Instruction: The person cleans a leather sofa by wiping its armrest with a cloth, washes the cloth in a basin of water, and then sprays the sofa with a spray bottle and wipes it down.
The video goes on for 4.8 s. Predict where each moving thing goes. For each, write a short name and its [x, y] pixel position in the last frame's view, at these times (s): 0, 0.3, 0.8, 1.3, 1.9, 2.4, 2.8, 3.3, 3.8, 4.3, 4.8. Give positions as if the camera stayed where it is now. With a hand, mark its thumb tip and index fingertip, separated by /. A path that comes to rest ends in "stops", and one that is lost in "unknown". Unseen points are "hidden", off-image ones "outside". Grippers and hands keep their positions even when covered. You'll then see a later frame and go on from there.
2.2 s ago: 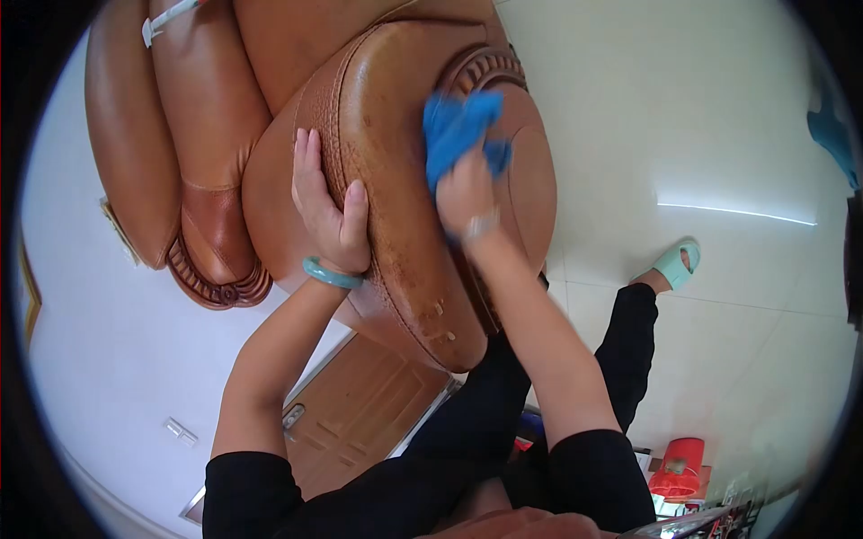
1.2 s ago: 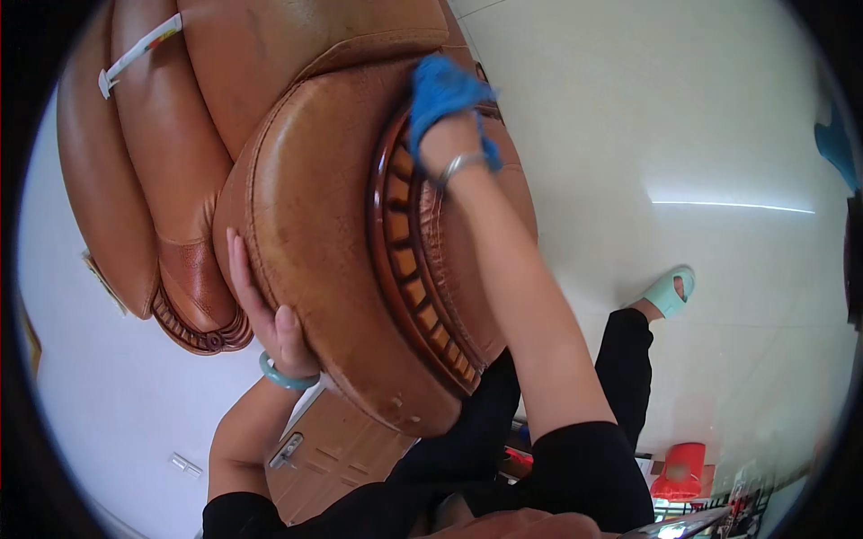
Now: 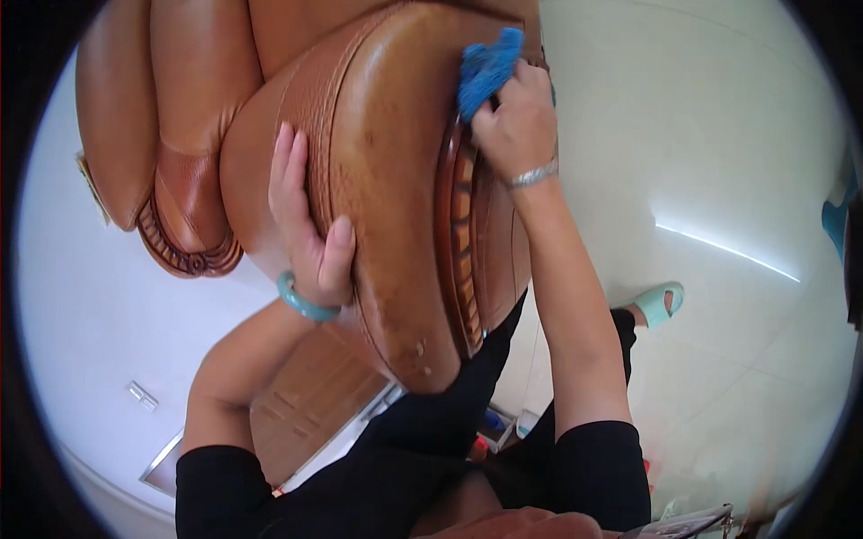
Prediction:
blue cleaning cloth: [488, 71] [471, 325] [475, 320] [481, 361] [477, 360] [472, 372] [498, 322] [496, 278] [553, 87] [505, 149] [534, 228]
left hand: [344, 223]/[298, 139] [350, 215]/[303, 141] [338, 208]/[309, 142] [331, 210]/[301, 139] [327, 218]/[294, 141] [328, 216]/[298, 140] [324, 209]/[300, 144] [333, 214]/[301, 139] [346, 219]/[305, 134] stops
right hand: [484, 91]/[484, 76] [467, 337]/[465, 320] [464, 322]/[467, 308] [468, 363]/[471, 354] [466, 367]/[470, 356] [481, 385]/[475, 374] [491, 333]/[493, 320] [497, 295]/[499, 284] [553, 89]/[551, 88] [494, 156]/[513, 129] [524, 228]/[537, 208]

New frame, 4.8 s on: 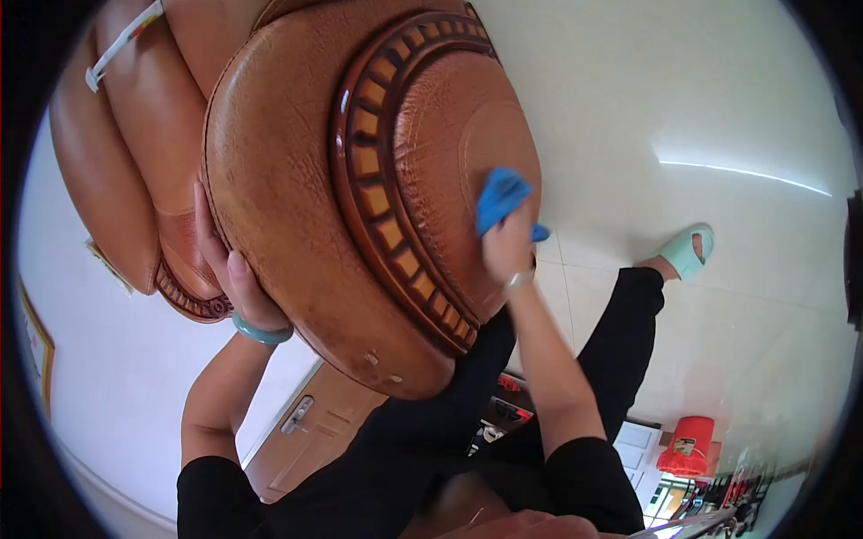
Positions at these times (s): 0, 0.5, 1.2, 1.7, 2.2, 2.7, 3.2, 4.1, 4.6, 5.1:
blue cleaning cloth: [503, 198] [539, 170] [427, 281] [411, 304] [419, 259] [440, 301] [449, 334] [473, 311] [476, 319] [459, 344]
left hand: [231, 257]/[200, 186] [224, 253]/[201, 189] [221, 245]/[201, 193] [229, 251]/[193, 205] [227, 251]/[195, 199] [223, 248]/[192, 197] [221, 259]/[192, 200] [220, 258]/[195, 196] [197, 223]/[187, 184] [216, 256]/[194, 195]
right hand: [489, 201]/[503, 175] [534, 176]/[534, 166] [422, 300]/[414, 281] [406, 302]/[397, 295] [419, 261]/[410, 250] [441, 306]/[434, 296] [447, 346]/[439, 344] [472, 329]/[467, 319] [474, 333]/[467, 328] [455, 352]/[462, 335]

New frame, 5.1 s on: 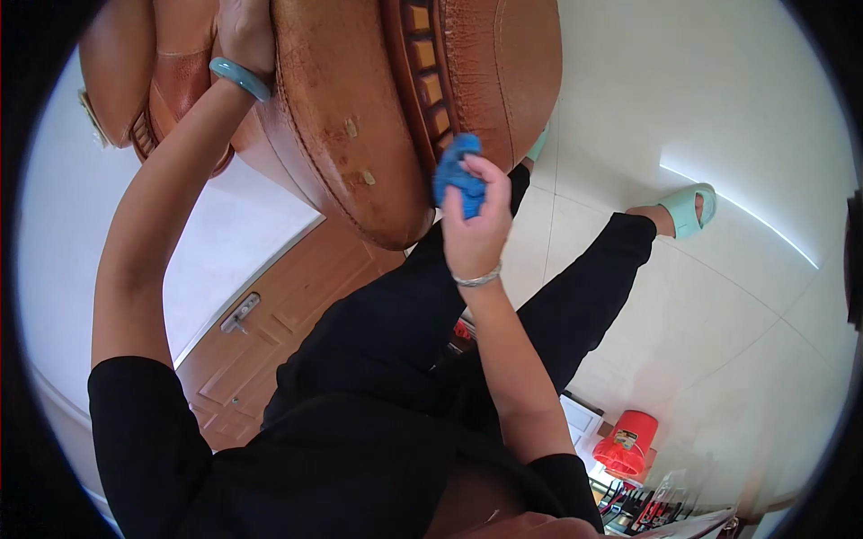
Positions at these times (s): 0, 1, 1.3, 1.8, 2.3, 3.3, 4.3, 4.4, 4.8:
blue cleaning cloth: [460, 175] [448, 175] [419, 54] outside outside outside outside outside outside
left hand: outside outside outside outside outside outside outside [276, 1]/[231, 13] outside/[229, 9]
right hand: [452, 187]/[467, 163] [436, 177]/[448, 160] [400, 71]/[417, 33] outside [404, 9]/outside outside outside outside outside

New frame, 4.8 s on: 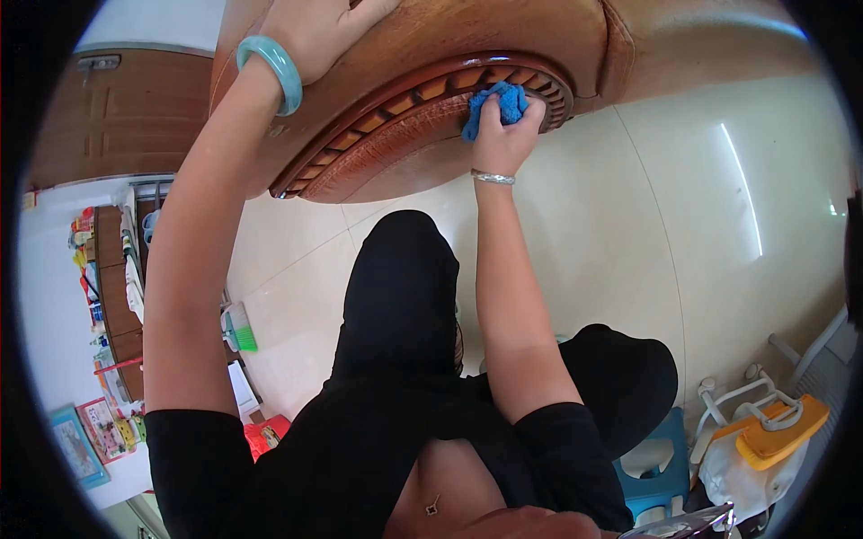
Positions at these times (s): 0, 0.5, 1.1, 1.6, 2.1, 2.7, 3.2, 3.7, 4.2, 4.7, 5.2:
blue cleaning cloth: [495, 106] [510, 107] [521, 104] [532, 106] [534, 103] [536, 113] [592, 98] [567, 110] [561, 111] [551, 121] [538, 132]
right hand: [493, 94]/[511, 97] [518, 96]/[534, 102] [523, 91]/[539, 95] [531, 100]/[545, 103] [532, 98]/[543, 98] [534, 108]/[554, 109] [597, 89]/[610, 97] [572, 104]/[583, 107] [563, 106]/[572, 110] [552, 115]/[564, 122] [543, 125]/[551, 129]

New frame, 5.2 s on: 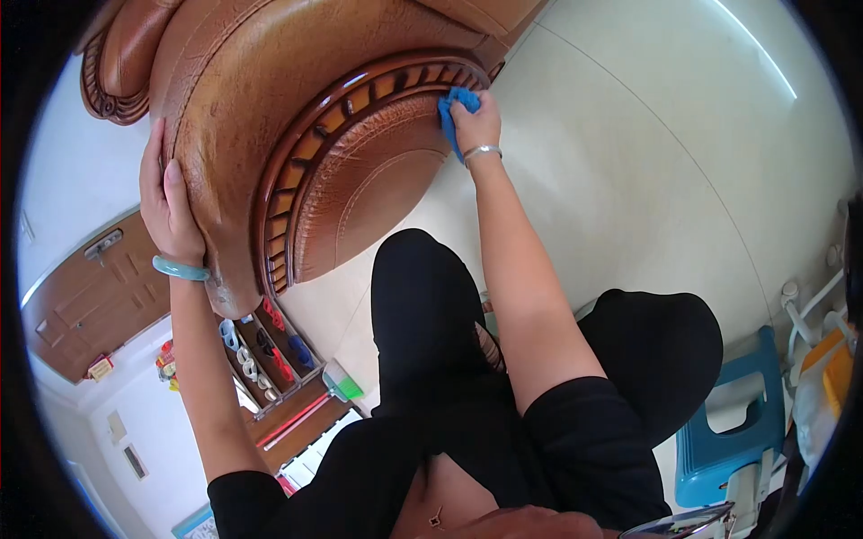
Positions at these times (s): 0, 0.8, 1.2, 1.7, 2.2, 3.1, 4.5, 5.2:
blue cleaning cloth: [457, 110] [476, 90] [468, 83] [484, 88] [487, 93] [473, 114] [484, 81] [470, 121]
right hand: [457, 101]/[470, 98] [472, 81]/[485, 79] [467, 72]/[484, 69] [483, 82]/[499, 79] [484, 88]/[498, 88] [474, 113]/[485, 107] [483, 84]/[477, 59] [464, 125]/[466, 107]

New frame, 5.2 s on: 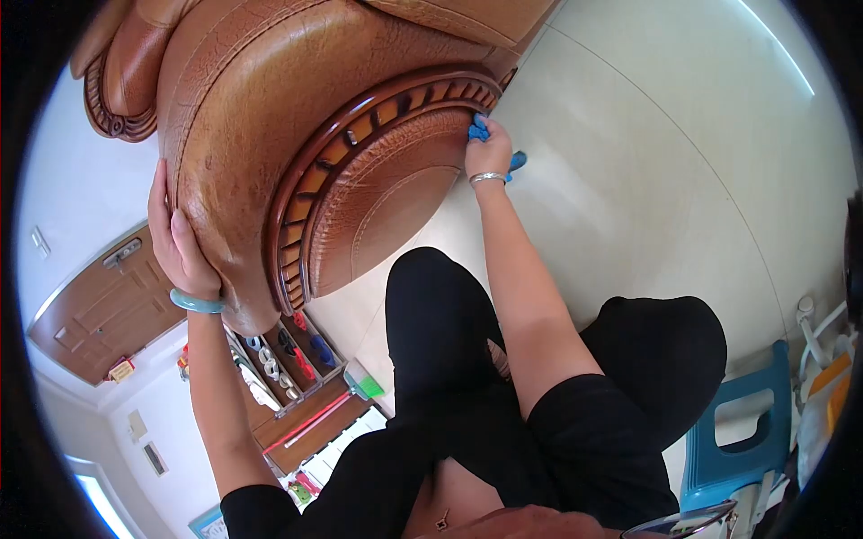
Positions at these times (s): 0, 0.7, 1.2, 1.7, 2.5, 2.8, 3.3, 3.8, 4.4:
blue cleaning cloth: [483, 133] [462, 131] [509, 94] [475, 143] [351, 227] hidden hidden hidden hidden
left hand: [171, 209]/[162, 162] [171, 209]/[162, 163] [176, 208]/[162, 166] [177, 209]/[144, 177] [181, 213]/[136, 168] [198, 212]/[164, 159] unknown
right hand: [476, 138]/[478, 119] [464, 138]/[456, 112] [506, 83]/[510, 69] [464, 130]/[484, 125] [340, 251]/[359, 208] unknown

